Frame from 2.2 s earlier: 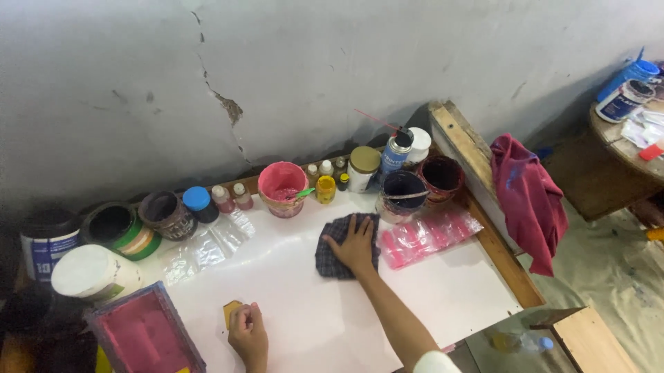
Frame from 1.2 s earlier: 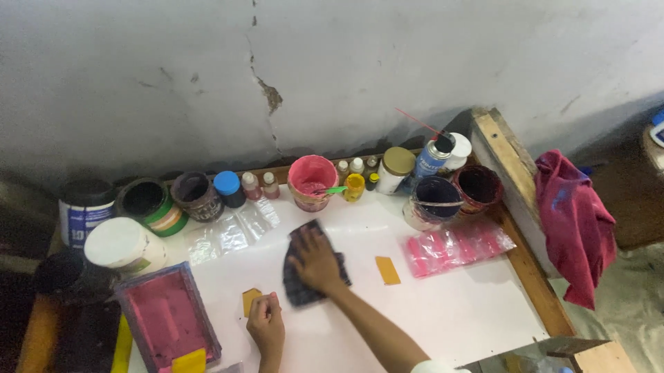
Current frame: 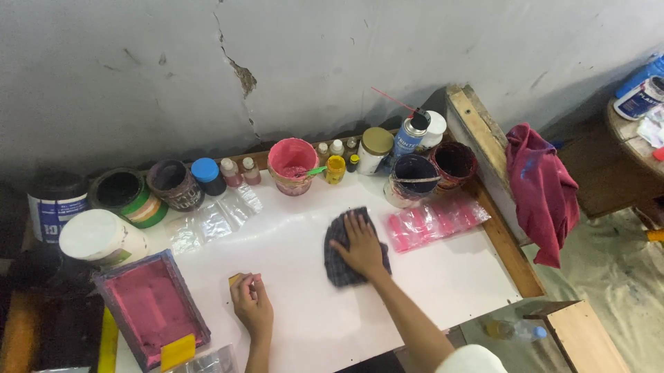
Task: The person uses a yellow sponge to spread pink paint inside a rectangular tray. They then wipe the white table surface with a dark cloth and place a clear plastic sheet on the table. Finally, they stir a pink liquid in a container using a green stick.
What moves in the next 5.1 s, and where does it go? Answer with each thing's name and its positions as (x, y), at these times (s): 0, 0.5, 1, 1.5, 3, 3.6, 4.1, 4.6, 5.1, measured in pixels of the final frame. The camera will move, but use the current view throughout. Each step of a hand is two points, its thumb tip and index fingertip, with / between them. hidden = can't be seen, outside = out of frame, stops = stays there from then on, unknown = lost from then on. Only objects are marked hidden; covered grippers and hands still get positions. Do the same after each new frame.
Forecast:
dark plaid cloth: (355, 248) (351, 254) (407, 299) (401, 303) (231, 269) (232, 278) (303, 232) (324, 227) (346, 229)
left hand: (256, 279)/(259, 278) (260, 280)/(265, 282) (260, 282)/(267, 285) (259, 282)/(266, 280) (242, 291)/(239, 284) (250, 291)/(245, 282) (248, 287)/(257, 282) (252, 281)/(261, 279) (255, 280)/(264, 279)
right hand: (332, 242)/(346, 214) (326, 251)/(344, 221) (398, 286)/(400, 266) (386, 288)/(396, 265) (220, 291)/(195, 278) (224, 310)/(202, 300) (284, 224)/(296, 201) (302, 224)/(308, 203) (328, 220)/(347, 196)

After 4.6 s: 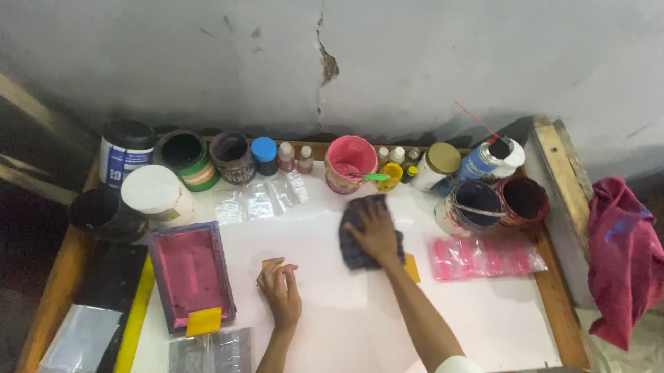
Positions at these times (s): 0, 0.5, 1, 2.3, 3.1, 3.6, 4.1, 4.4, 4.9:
dark plaid cloth: (369, 234) (389, 241) (352, 306) (501, 328) (502, 312) stops
left hand: (287, 270)/(295, 270) (290, 269)/(297, 270) (298, 270)/(303, 270) (303, 281)/(308, 278) (297, 227)/(290, 215) (295, 225)/(271, 212) (297, 227)/(276, 211) (311, 226)/(305, 215) (302, 196)/(303, 193)
right hand: (345, 224)/(354, 204) (371, 226)/(395, 206) (330, 296)/(329, 270) (494, 301)/(524, 303) (313, 198)/(306, 192) (306, 194)/(304, 188) (309, 191)/(310, 193) stops

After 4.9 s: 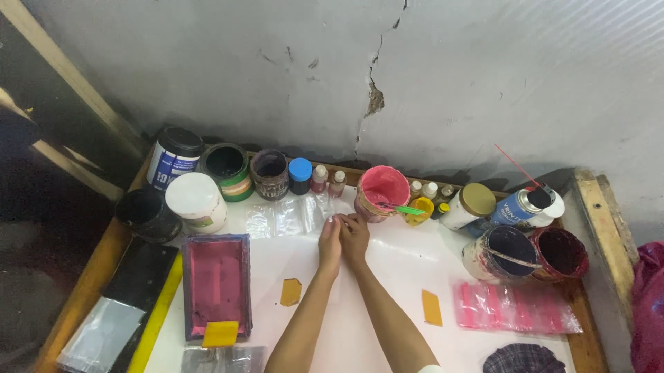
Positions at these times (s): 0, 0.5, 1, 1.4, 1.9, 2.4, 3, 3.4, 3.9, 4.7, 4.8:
clear plastic sheet: (292, 216) (294, 214) (327, 224) (359, 256) (371, 275) (378, 277) (378, 285) (377, 283) (376, 281) stops
left hand: (331, 219)/(330, 216) (309, 206)/(307, 202) (294, 208)/(291, 207) (274, 206)/(282, 206) (282, 209)/(291, 206) (328, 250)/(312, 242) (317, 267)/(315, 258) (323, 275)/(324, 266) (316, 277)/(318, 260) (340, 285)/(340, 283) (340, 286)/(341, 276)
right hand: (337, 218)/(337, 215) (340, 223)/(339, 221) (377, 255)/(376, 253) (418, 289)/(416, 287) (430, 301)/(427, 296) (431, 302)/(433, 294) (426, 301)/(424, 287) (426, 296)/(426, 284) (426, 297)/(425, 285) (422, 298)/(419, 284) (416, 297)/(415, 285)

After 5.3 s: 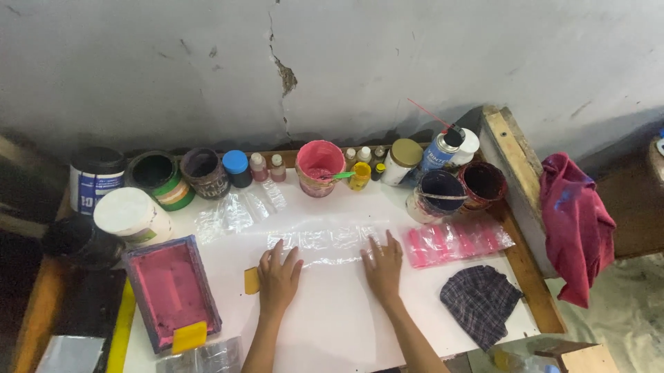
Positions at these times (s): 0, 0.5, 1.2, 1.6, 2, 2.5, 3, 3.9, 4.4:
left hand: (299, 262)/(295, 250) (299, 262)/(297, 251) (292, 259)/(282, 246) (297, 258)/(278, 242) (296, 257)/(271, 242) (296, 256)/(269, 242) (297, 258)/(281, 242) (311, 269)/(308, 266) (306, 264)/(297, 251)
right hand: (364, 251)/(370, 236) (337, 257)/(340, 236) (367, 251)/(373, 234) (365, 253)/(377, 235) (365, 252)/(379, 235) (366, 252)/(384, 235) (367, 252)/(385, 232) (372, 255)/(372, 244) (372, 253)/(381, 238)

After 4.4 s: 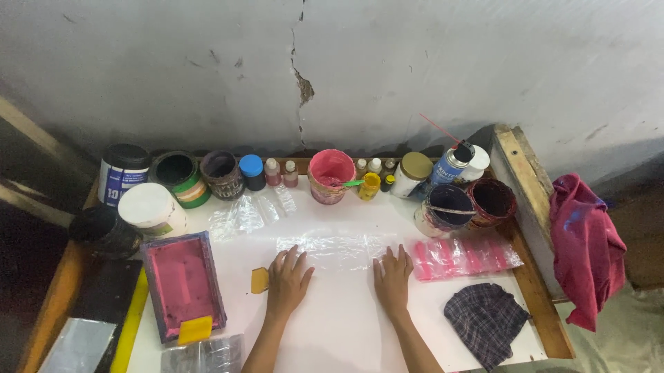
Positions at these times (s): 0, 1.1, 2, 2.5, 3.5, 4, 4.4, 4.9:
pink paint container: (331, 176) (334, 171) (340, 314) (340, 314) (341, 311) (335, 308) (332, 317) (339, 317)
green-handled stirring stick: (349, 184) (349, 184) (366, 334) (354, 347) (354, 332) (352, 329) (336, 344) (355, 352)
left hand: (312, 268)/(304, 254) (353, 190)/(321, 165) (359, 336)/(331, 289) (359, 337)/(328, 289) (359, 325)/(319, 297) (356, 320)/(314, 295) (350, 339)/(325, 291) (352, 332)/(320, 295)
right hand: (377, 262)/(387, 248) (382, 259)/(389, 246) (379, 361)/(375, 347) (361, 372)/(355, 357) (356, 351)/(354, 337) (358, 348)/(351, 334) outside/(335, 367) outside/(354, 367)

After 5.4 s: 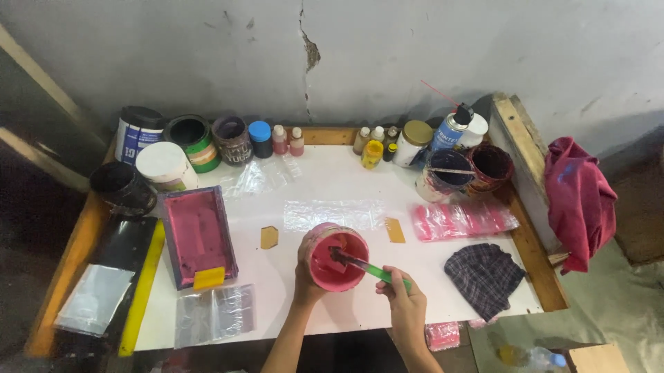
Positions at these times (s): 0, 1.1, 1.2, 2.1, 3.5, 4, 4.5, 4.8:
green-handled stirring stick: (373, 270) (357, 235) (349, 232) (335, 265) (364, 274) (373, 276) (384, 274) (353, 281)
left hand: (354, 273)/(329, 234) (360, 290)/(326, 239) (361, 295)/(328, 238) (359, 290)/(323, 237) (346, 266)/(315, 247) (344, 261)/(316, 251) (342, 261)/(310, 251) (350, 274)/(318, 243)
right hand: (396, 273)/(383, 269) (359, 224)/(358, 227) (346, 228)/(347, 231) (337, 271)/(329, 272) (379, 281)/(373, 276) (387, 282)/(382, 276) (407, 280)/(401, 272) (361, 301)/(353, 290)

